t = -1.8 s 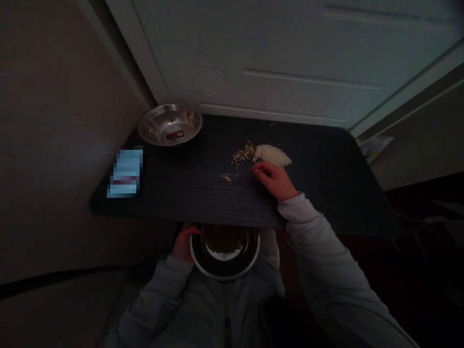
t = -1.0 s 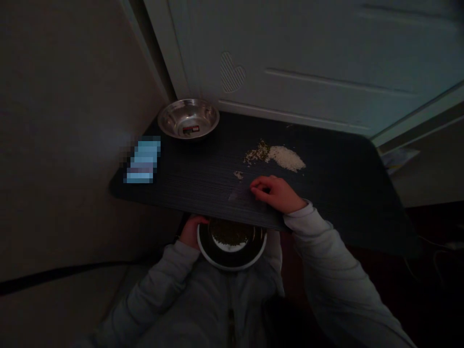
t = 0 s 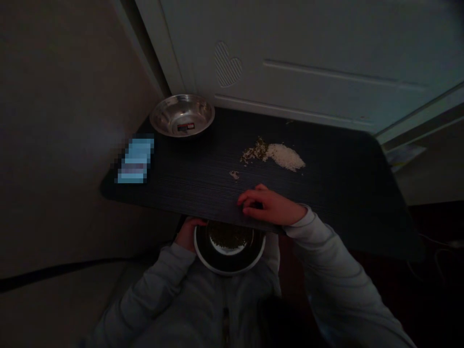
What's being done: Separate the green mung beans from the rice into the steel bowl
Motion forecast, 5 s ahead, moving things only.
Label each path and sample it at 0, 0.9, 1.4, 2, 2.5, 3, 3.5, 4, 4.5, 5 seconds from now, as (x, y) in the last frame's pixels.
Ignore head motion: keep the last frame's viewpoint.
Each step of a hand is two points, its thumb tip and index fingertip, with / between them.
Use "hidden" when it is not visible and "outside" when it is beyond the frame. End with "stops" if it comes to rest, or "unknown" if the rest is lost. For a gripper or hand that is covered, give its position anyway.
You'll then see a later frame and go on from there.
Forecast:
clear plastic scraper: (233, 207) (249, 171) (247, 176) (247, 179) (247, 179) (247, 180) (252, 178) (246, 178) (238, 196) (238, 206)
right hand: (245, 213)/(237, 206) (261, 174)/(256, 166) (259, 178)/(253, 171) (260, 180)/(254, 174) (262, 181)/(255, 175) (263, 181)/(256, 177) (265, 179)/(259, 175) (259, 184)/(253, 179) (250, 198)/(246, 195) (246, 212)/(248, 210)

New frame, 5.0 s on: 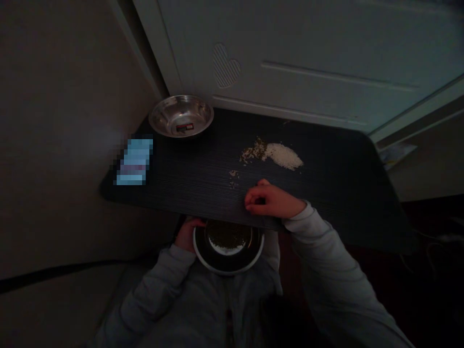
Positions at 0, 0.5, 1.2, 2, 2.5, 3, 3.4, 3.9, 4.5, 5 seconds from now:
clear plastic scraper: (239, 205) (250, 181) (246, 185) (242, 190) (238, 200) (235, 209) (243, 186) (240, 185) (239, 189) (232, 192)
left hand: (208, 225)/(211, 217) (207, 225)/(210, 217) (206, 226)/(210, 216) (206, 225)/(210, 216) (204, 225)/(209, 214) (204, 226)/(209, 217) (204, 225)/(207, 216) (200, 223)/(200, 215) stops
right hand: (248, 211)/(249, 209) (260, 181)/(260, 181) (256, 183)/(254, 184) (252, 188)/(251, 188) (245, 202)/(247, 202) (242, 212)/(244, 213) (252, 186)/(253, 187) (249, 186)/(248, 185) (248, 188)/(246, 187) (241, 193)/(240, 190)

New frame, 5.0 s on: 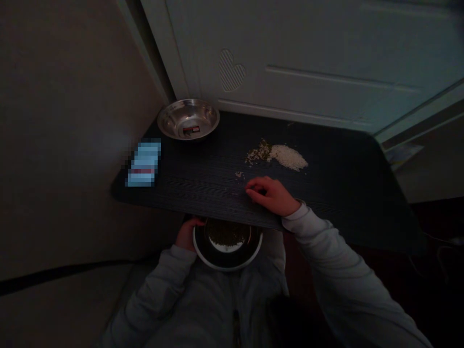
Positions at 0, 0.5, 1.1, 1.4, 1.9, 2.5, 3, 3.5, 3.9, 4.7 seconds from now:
clear plastic scraper: (239, 192) (236, 194) (233, 207) (234, 208) (231, 191) (262, 178) (283, 175) (294, 164) (276, 164) (248, 174)
left hand: (206, 224)/(208, 214) (206, 223)/(207, 216) (205, 224)/(210, 212) (205, 224)/(211, 212) (204, 225)/(208, 212) (203, 228)/(205, 221) (203, 230)/(205, 224) (204, 230)/(205, 224) (204, 230)/(208, 223) (208, 228)/(213, 215)
right hand: (248, 193)/(246, 191) (246, 195)/(245, 192) (240, 210)/(241, 206) (242, 211)/(242, 208) (237, 192)/(241, 195) (268, 180)/(272, 186) (292, 174)/(295, 181) (301, 162)/(302, 165) (283, 159)/(284, 161) (257, 171)/(257, 173)

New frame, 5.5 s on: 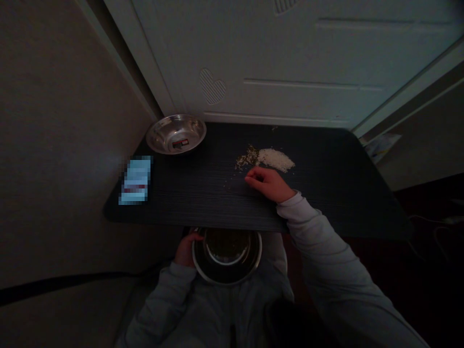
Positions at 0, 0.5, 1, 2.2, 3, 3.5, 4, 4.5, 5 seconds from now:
clear plastic scraper: (239, 184) (233, 190) (226, 213) (253, 167) (244, 174) (275, 151) (222, 190) (241, 179) (258, 179)
steel bowl with mung beans: (226, 254) (224, 252) (224, 250) (219, 250) (220, 251) (219, 251) stops
left hand: (205, 238)/(208, 222) (202, 237)/(205, 224) (201, 235)/(202, 223) (198, 237)/(201, 223) (199, 237)/(200, 226) (199, 238)/(200, 227) (197, 239)/(200, 228) (197, 238)/(194, 235) (197, 239)/(197, 233)
right hand: (247, 180)/(248, 182) (241, 187)/(242, 188) (234, 216)/(238, 212) (262, 165)/(261, 164) (254, 175)/(252, 174) (286, 152)/(284, 151) (230, 188)/(231, 183) (245, 179)/(250, 174) (263, 176)/(267, 172)

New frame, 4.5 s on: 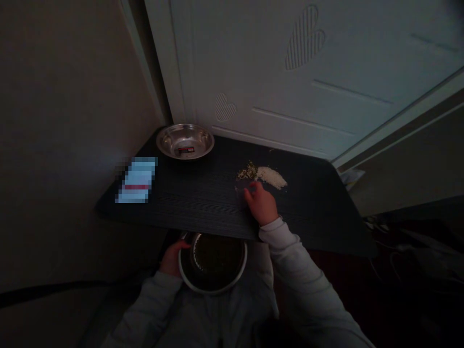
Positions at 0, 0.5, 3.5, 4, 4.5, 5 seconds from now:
clear plastic scraper: (241, 190) (256, 192) hidden (261, 170) stops
steel bowl with mung beans: (212, 261) (211, 261) (225, 256) stops
left hand: (192, 245)/(191, 241) (192, 246)/(194, 239) (206, 242)/(207, 237) (205, 242)/(206, 240) (205, 244)/(206, 241) (207, 246)/(208, 241)
right hand: (246, 190)/(249, 187) (262, 190)/(265, 187) (251, 169)/(246, 168) (268, 164)/(263, 160) (263, 168)/(259, 165) (258, 171)/(253, 169)

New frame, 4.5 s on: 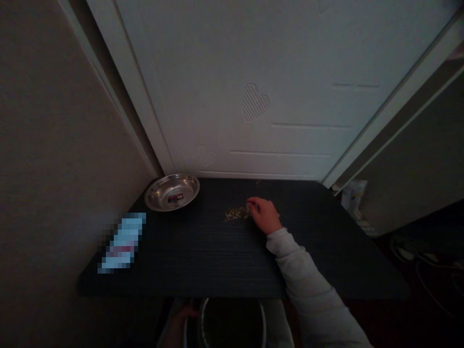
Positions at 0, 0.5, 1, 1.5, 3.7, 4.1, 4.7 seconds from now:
clear plastic scraper: (249, 209) (250, 210) (250, 211) (245, 220) (247, 256) (247, 261) (234, 257)
steel bowl with mung beans: (225, 324) (225, 327) (223, 331) (221, 336) (228, 342) stops
right hand: (251, 205)/(246, 202) (246, 209)/(241, 207) (256, 210)/(251, 208) (251, 215)/(246, 213) (242, 248)/(239, 248) (240, 250)/(238, 251) (245, 253)/(242, 251)

